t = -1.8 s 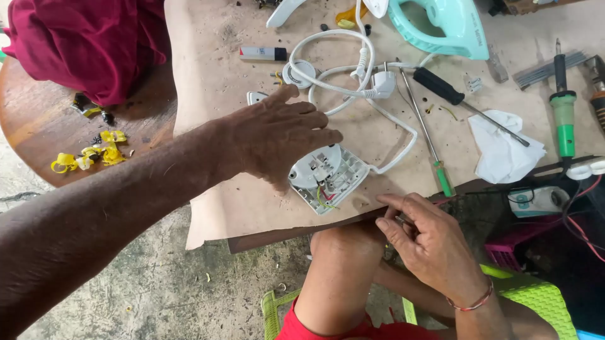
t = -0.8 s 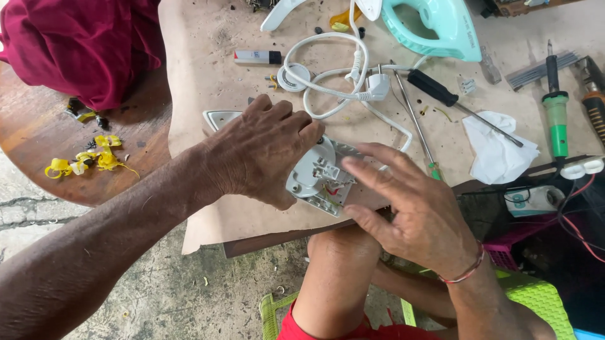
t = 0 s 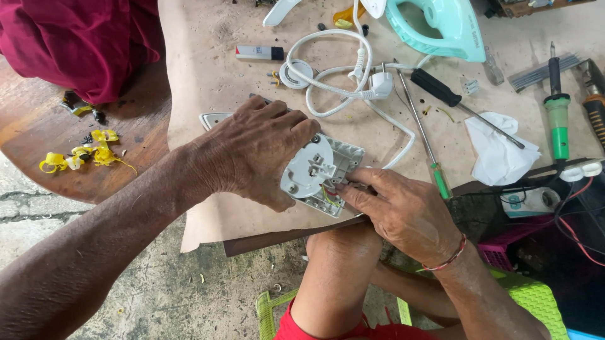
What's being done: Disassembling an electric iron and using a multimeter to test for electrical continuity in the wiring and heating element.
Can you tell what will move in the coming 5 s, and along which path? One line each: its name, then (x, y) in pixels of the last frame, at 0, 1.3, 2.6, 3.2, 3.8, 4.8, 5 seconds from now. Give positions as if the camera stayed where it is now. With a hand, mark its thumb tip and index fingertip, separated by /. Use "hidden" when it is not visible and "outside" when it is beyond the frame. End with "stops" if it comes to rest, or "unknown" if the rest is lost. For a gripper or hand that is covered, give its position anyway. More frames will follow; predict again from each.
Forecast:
white plastic iron housing: (293, 164) (297, 163) (297, 164) (305, 168) (306, 162) (316, 165) (319, 165)
left hand: (288, 206)/(303, 141) (292, 200)/(308, 130) (293, 205)/(315, 134) (303, 212)/(318, 140) (305, 205)/(321, 127) (322, 207)/(335, 125) (335, 214)/(338, 128)
right hand: (361, 189)/(335, 186) (334, 200)/(333, 192) (354, 194)/(346, 184) (355, 190)/(360, 195) (357, 186)/(356, 170) (364, 183)/(366, 179) (365, 185)/(374, 178)

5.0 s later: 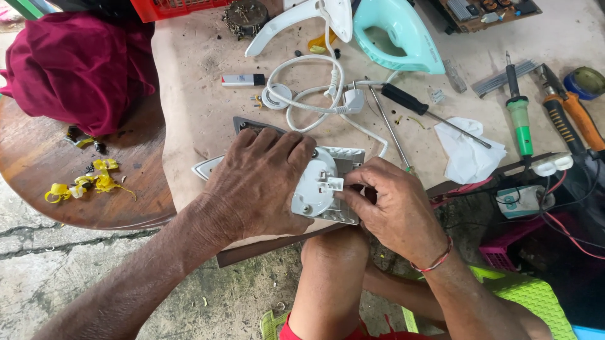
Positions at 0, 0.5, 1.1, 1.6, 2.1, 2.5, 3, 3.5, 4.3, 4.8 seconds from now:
white plastic iron housing: (295, 179) (307, 133) (263, 37) (258, 50) (242, 59) stops
dark iron soleplate with wires: (255, 126) (255, 126) (255, 126) (255, 126) (255, 126) (274, 163) (273, 167) (279, 175) (288, 172) (295, 171)
thin metal file: hidden hidden hidden hidden hidden (307, 230) hidden hidden hidden (392, 220)
left hand: (314, 224)/(308, 145) (323, 188)/(319, 99) (281, 76)/(261, 17) (279, 83)/(258, 18) (227, 119)/(235, 105) (224, 144)/(243, 118) (222, 166)/(236, 138) (241, 192)/(237, 163) (262, 215)/(253, 189) (291, 203)/(284, 183)
right hand: (339, 195)/(346, 188) (409, 202)/(398, 192) (396, 265)/(386, 262) (388, 278)/(380, 273) (365, 265)/(358, 255) (299, 228)/(296, 204) (313, 223)/(310, 191) (330, 205)/(324, 173) (337, 183)/(331, 156) (392, 225)/(383, 218)

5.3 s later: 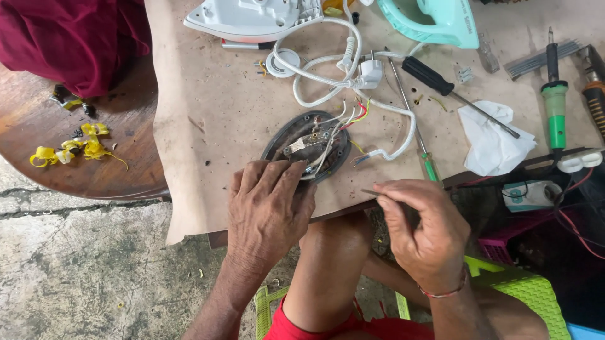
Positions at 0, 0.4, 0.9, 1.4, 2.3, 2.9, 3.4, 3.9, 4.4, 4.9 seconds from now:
dark iron soleplate with wires: (308, 146) (307, 149) (306, 150) (306, 151) (312, 148) (313, 146) (302, 154) (300, 156) (300, 158) (291, 152)
thin metal file: (376, 194) (376, 203) (382, 218) (383, 218) (418, 212) (378, 136) hidden hidden hidden hidden
left hand: (310, 186)/(301, 164) (316, 191)/(314, 173) (309, 193)/(313, 174) (311, 189)/(308, 172) (324, 189)/(291, 134) (324, 183)/(291, 130) (304, 205)/(264, 124) (287, 270)/(258, 207) (275, 280)/(256, 218) (248, 265)/(221, 193)
right hand: (384, 196)/(387, 192) (371, 204)/(370, 196) (368, 216)/(366, 207) (370, 216)/(366, 207) (403, 207)/(400, 197) (389, 126)/(380, 122) (335, 186)/(306, 125) (330, 175)/(300, 134) (327, 171)/(294, 140) (319, 169)/(295, 131)

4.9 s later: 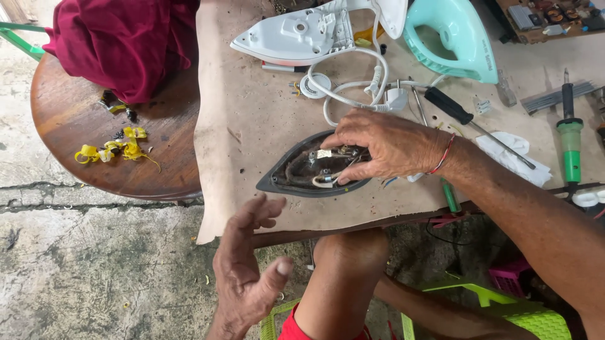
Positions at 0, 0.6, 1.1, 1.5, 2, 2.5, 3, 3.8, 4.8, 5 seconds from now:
dark iron soleplate with wires: (317, 166) (348, 70) (360, 34) (345, 62) (340, 65) stops
left hand: (286, 263)/(260, 197) (374, 111)/(340, 10) (352, 64)/outside (352, 91)/(339, 27) (360, 97)/(340, 31) (358, 94)/(335, 35) (363, 95)/(337, 39) stops
right hand: (343, 183)/(324, 147) (391, 86)/(359, 32) outside (388, 11)/(385, 22) (388, 24)/(392, 36) (379, 26)/(390, 38) (383, 32)/(388, 41) (392, 33)/(388, 42) (386, 35)/(391, 44) (396, 37)/(389, 46)

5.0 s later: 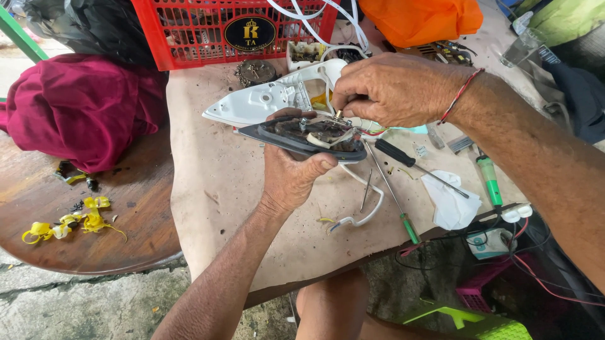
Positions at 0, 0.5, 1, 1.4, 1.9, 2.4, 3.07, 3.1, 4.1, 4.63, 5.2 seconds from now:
left hand: (332, 159)/(305, 115) (332, 162)/(302, 114) (336, 166)/(304, 115) (333, 164)/(301, 115) (334, 164)/(302, 115) (339, 174)/(310, 117) (334, 170)/(306, 115) (333, 169)/(306, 115) (337, 181)/(310, 117) (338, 182)/(306, 117) (344, 178)/(304, 114)
right hand: (348, 109)/(344, 115) (331, 107)/(356, 117) (338, 114)/(349, 120) (339, 111)/(346, 116) (336, 111)/(348, 118) (349, 117)/(346, 122) (346, 114)/(343, 115) (345, 113)/(345, 115) (355, 118)/(344, 118) (345, 117)/(358, 125) (347, 116)/(351, 121)

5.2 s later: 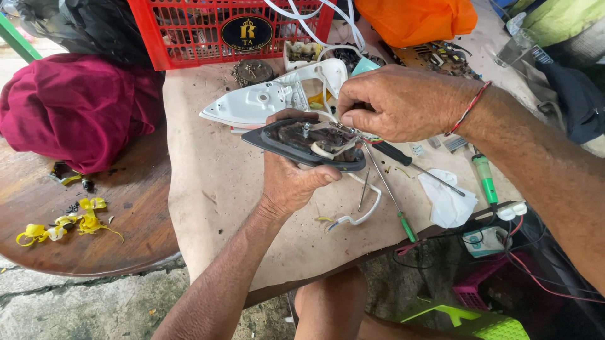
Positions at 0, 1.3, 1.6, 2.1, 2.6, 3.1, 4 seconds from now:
dark iron soleplate with wires: (305, 144) (303, 143) (305, 145) (304, 145) (301, 141) (290, 199) (290, 212)
left hand: (342, 177)/(303, 113) (332, 177)/(307, 117) (335, 180)/(310, 117) (336, 178)/(308, 117) (323, 164)/(302, 115) (304, 211)/(281, 172) (232, 209)/(238, 181)
right hand: (345, 115)/(349, 120) (341, 116)/(347, 122) (342, 120)/(351, 127) (346, 119)/(349, 127) (352, 106)/(350, 108) (340, 225)/(361, 172) (345, 216)/(342, 195)

